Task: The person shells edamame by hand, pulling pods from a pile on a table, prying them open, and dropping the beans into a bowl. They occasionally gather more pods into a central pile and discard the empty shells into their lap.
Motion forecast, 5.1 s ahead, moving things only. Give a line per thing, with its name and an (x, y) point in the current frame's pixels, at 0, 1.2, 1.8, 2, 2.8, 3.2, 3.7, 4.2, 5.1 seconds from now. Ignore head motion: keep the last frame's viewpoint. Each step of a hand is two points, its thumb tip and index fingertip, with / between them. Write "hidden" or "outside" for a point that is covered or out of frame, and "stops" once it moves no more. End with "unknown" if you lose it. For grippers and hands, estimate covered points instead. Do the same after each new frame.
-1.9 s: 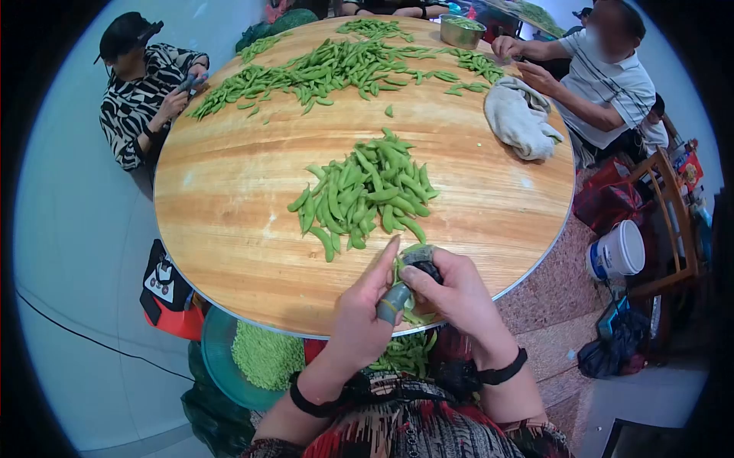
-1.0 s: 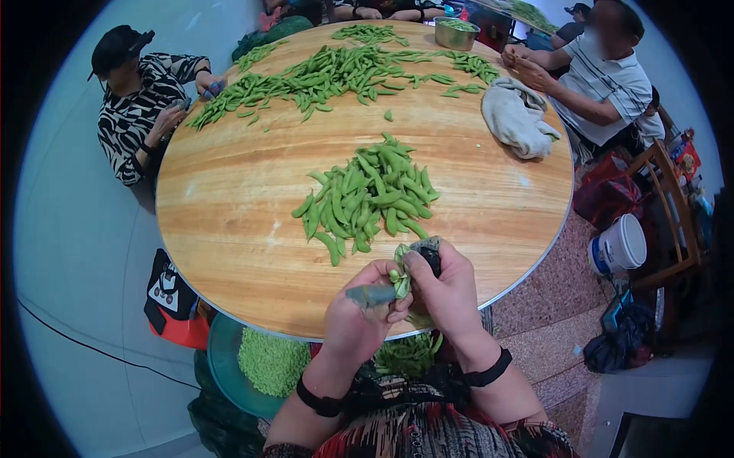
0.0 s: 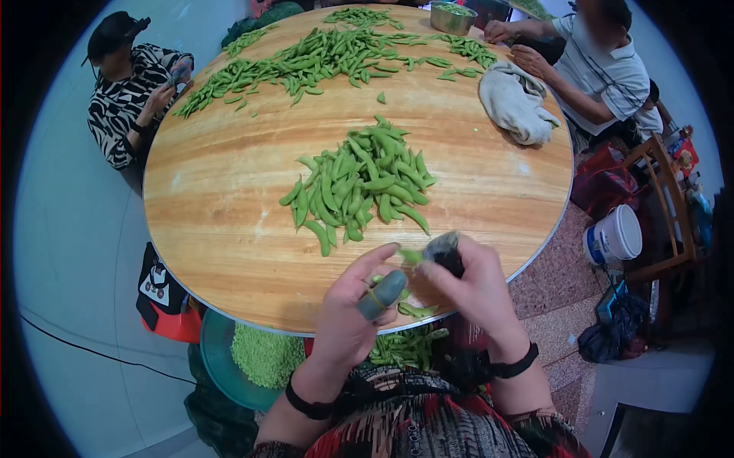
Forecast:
green edamame pod: (412, 256) (400, 302) (404, 302) (396, 285) hidden hidden hidden hidden hidden
green edamame pod: (413, 216) (413, 216) (413, 216) (413, 216) (393, 283) (397, 294) (385, 262) (393, 267) (388, 279)
left hand: (391, 277)/(398, 258) (396, 291)/(395, 287) (401, 292)/(397, 278) (386, 280)/(384, 261) (386, 279)/(393, 274) (393, 284)/(395, 286) (393, 279)/(385, 249) (380, 295)/(392, 242) (386, 298)/(393, 251)
right hand: (421, 266)/(433, 261) (418, 297)/(416, 314) (413, 290)/(424, 294) (407, 283)/(407, 297) (421, 285)/(412, 306) (417, 297)/(419, 321) (407, 278)/(410, 291) (403, 269)/(405, 270) (398, 279)/(401, 281)

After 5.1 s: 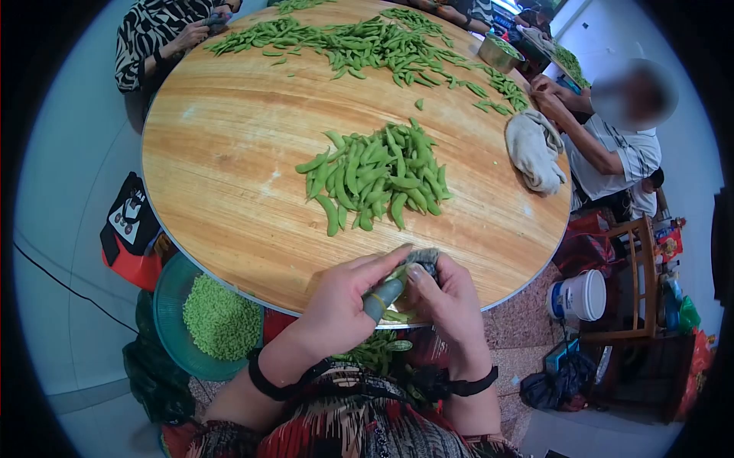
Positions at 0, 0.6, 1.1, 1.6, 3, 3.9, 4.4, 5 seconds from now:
green edamame pod: (397, 275) (388, 288) (371, 322) hidden hidden hidden hidden hidden
green edamame pod: (398, 210) (398, 210) (405, 202) (409, 270) hidden hidden hidden hidden
green edamame pod: hidden hidden hidden hidden hidden (385, 256) (402, 322) (380, 301)
left hand: (391, 293)/(413, 249) (379, 285)/(381, 264) (362, 261)/(370, 257) (398, 262)/(407, 250) (375, 311)/(389, 290) (293, 308)/(296, 281) (399, 309)/(412, 290) (374, 287)/(371, 283)
right hand: (407, 277)/(407, 280) (412, 264)/(409, 260) (405, 210)/(424, 216) (430, 285)/(424, 300) (400, 297)/(410, 297) (388, 269)/(391, 266) (413, 305)/(404, 313) (400, 307)/(393, 327)

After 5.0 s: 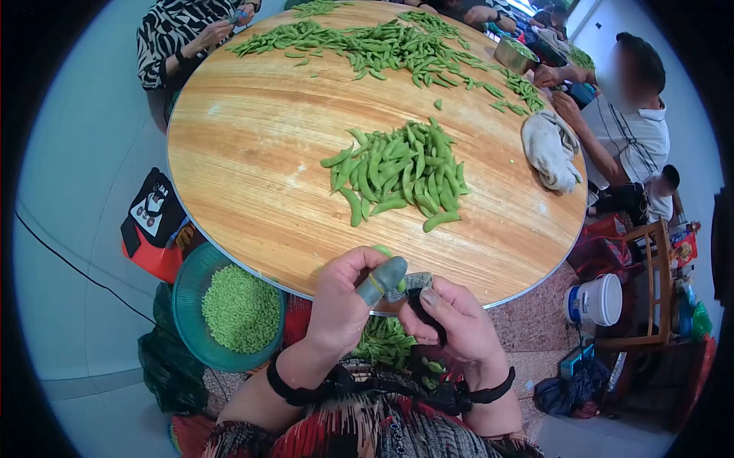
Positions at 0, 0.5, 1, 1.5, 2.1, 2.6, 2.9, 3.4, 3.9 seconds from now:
small green edamame pod: (382, 250) (382, 250) (386, 246) (409, 264) (412, 284) (404, 265) hidden hidden hidden
green edamame pod: (442, 219) (442, 219) (442, 219) (442, 219) (442, 219) (442, 219) (446, 214) (414, 271) (416, 289)
left hand: (395, 271)/(392, 268) (404, 301)/(407, 290) (363, 322)/(385, 303) (383, 300)/(412, 273) (398, 276)/(404, 265) (391, 276)/(399, 261) (397, 302)/(430, 289) (406, 260)/(413, 252) (401, 265)/(412, 271)
right hand: (419, 290)/(412, 310) (418, 297)/(406, 307) (394, 256)/(404, 251) (420, 273)/(413, 279) (421, 280)/(410, 293) (419, 268)/(412, 285) (437, 224)/(461, 230) (435, 284)/(424, 295) (430, 284)/(418, 296)

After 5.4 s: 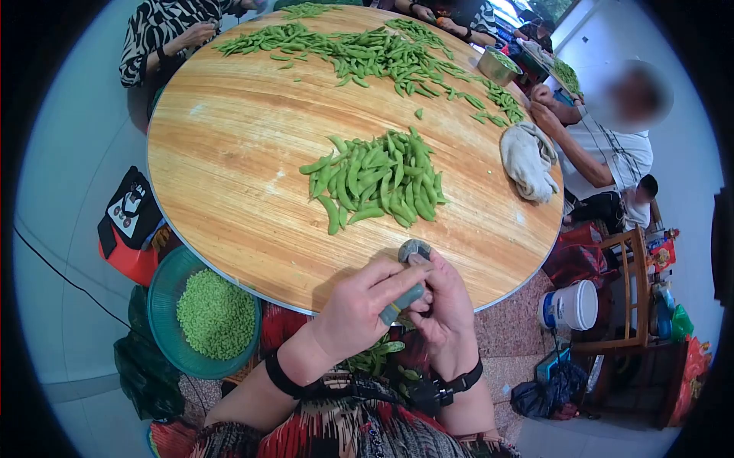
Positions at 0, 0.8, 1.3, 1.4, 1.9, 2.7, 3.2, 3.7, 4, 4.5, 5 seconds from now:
small green edamame pod: hidden (390, 265) (407, 263) (409, 277) (405, 291) (404, 307) (404, 307) hidden hidden hidden hidden
green edamame pod: hidden hidden hidden hidden (399, 214) (405, 217) (419, 264) (403, 295) (403, 298) (401, 301) hidden
green edamame pod: hidden hidden hidden hidden hidden (394, 219) (394, 219) (394, 219) (394, 219) (389, 214) (405, 288)
left hand: (411, 300)/(427, 270) (343, 246)/(348, 242) (397, 283)/(412, 257) (395, 279)/(406, 258) (394, 284)/(397, 271) (377, 266)/(389, 253) (400, 289)/(406, 261) (394, 281)/(397, 274) (397, 300)/(403, 290) (368, 289)/(390, 271) (390, 296)/(401, 273)
right hand: (418, 260)/(415, 258) (399, 272)/(396, 260) (407, 265)/(407, 261) (416, 272)/(408, 276) (414, 286)/(407, 303) (420, 226)/(428, 224) (431, 274)/(430, 273) (417, 299)/(408, 308) (413, 296)/(405, 310) (400, 226)/(417, 227) (413, 292)/(412, 293)

